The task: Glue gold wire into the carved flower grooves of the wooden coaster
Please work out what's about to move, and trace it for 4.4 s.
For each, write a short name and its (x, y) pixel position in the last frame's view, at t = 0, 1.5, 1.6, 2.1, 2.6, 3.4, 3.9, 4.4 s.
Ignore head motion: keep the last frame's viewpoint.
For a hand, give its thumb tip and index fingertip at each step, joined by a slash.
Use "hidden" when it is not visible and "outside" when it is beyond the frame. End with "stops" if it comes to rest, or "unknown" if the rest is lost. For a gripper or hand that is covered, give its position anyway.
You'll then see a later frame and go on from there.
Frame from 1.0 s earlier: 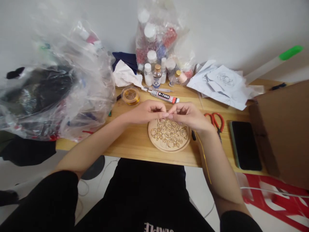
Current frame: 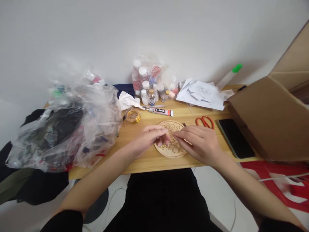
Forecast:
thin gold wire strand: (171, 133) (239, 136) (179, 132) (172, 135) (164, 134) stops
left hand: (169, 131)/(168, 140) (161, 154)/(158, 133) (161, 154)/(155, 134) (160, 128)/(162, 127) (157, 133)/(160, 134) (159, 136)/(159, 139) stops
right hand: (178, 138)/(173, 135) (199, 141)/(193, 139) (183, 134)/(180, 135) (176, 136)/(172, 135) (169, 138)/(167, 137) stops

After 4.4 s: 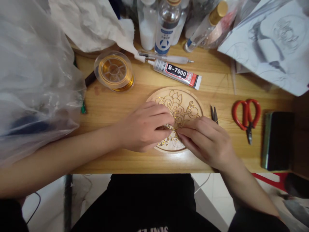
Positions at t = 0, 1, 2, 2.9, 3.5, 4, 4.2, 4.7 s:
thin gold wire strand: (175, 129) (173, 134) (171, 134) (171, 135) (171, 135) (171, 136) (171, 135) (175, 137)
right hand: (181, 135)/(178, 133) (180, 138)/(175, 137) (176, 137)/(175, 138) (175, 141)/(175, 141) (174, 141)/(174, 140) (175, 143)/(174, 143) (175, 143)/(174, 142) (181, 143)/(179, 140)

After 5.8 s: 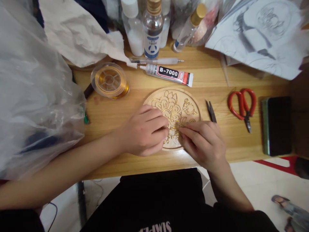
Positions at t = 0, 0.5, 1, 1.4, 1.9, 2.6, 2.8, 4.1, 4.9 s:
thin gold wire strand: (175, 128) (174, 128) (174, 128) (174, 128) (173, 127) (173, 127) (173, 128) (187, 142) hidden
left hand: (165, 135)/(165, 134) (165, 135)/(164, 134) (165, 136)/(166, 133) (166, 136)/(166, 134) (166, 136)/(165, 134) (166, 137)/(164, 135) (166, 137)/(163, 135) (186, 147)/(178, 141) (174, 90)/(171, 97)
right hand: (181, 135)/(180, 131) (181, 136)/(180, 131) (180, 136)/(179, 130) (180, 136)/(179, 131) (181, 137)/(178, 131) (179, 133)/(177, 128) (178, 133)/(177, 129) (190, 144)/(190, 147) (225, 116)/(224, 114)

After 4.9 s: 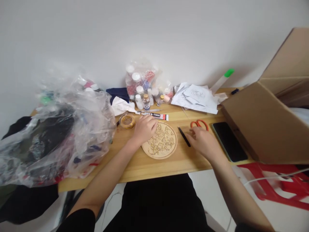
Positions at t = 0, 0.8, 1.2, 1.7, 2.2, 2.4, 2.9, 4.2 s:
red-handled scissors: (199, 126) (197, 126) (199, 123) (169, 109) (162, 115) (161, 116) (157, 117) (156, 116)
right hand: (187, 134)/(188, 133) (195, 126)/(199, 128) (199, 124)/(202, 126) (170, 102)/(169, 108) (164, 111)/(163, 115) (164, 112)/(163, 115) (161, 114)/(160, 117) (159, 111)/(158, 116)

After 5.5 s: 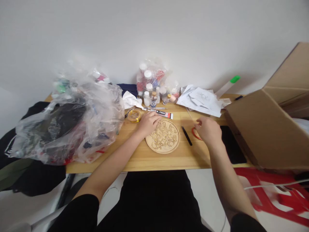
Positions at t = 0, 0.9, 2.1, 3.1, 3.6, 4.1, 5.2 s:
red-handled scissors: (196, 132) (204, 135) stops
left hand: (159, 118)/(161, 119) (160, 118)/(162, 118) (161, 118)/(162, 118) (161, 118)/(163, 118) (157, 116)/(157, 119) (139, 129)/(140, 133) (146, 121)/(149, 116)
right hand: (195, 124)/(194, 123) (163, 119)/(161, 120) (164, 120)/(163, 120) (164, 120)/(162, 120) (169, 114)/(167, 114) (169, 114)/(167, 113) (172, 113)/(172, 111)

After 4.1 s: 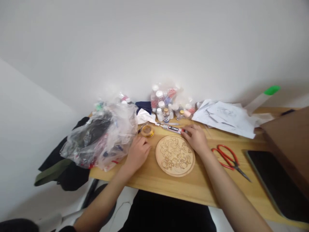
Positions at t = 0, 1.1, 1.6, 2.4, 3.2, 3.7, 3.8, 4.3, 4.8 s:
B-7000 glue tube: (174, 129) (176, 129) (179, 127) (195, 127) (198, 127) (209, 132) (200, 143) (186, 159) (185, 160)
left hand: (149, 145)/(150, 148) (156, 137)/(159, 132) (161, 131)/(163, 130) (161, 131)/(162, 132) (209, 223)/(209, 183) (203, 197)/(210, 184) (204, 196)/(209, 184) (203, 204)/(213, 194) (201, 201)/(214, 194)
right hand: (182, 131)/(180, 129) (184, 130)/(185, 128) (192, 124)/(190, 123) (205, 117)/(197, 123) (211, 115)/(199, 124) (230, 124)/(213, 131) (220, 142)/(211, 142) (196, 158)/(189, 158) (194, 158)/(188, 159)

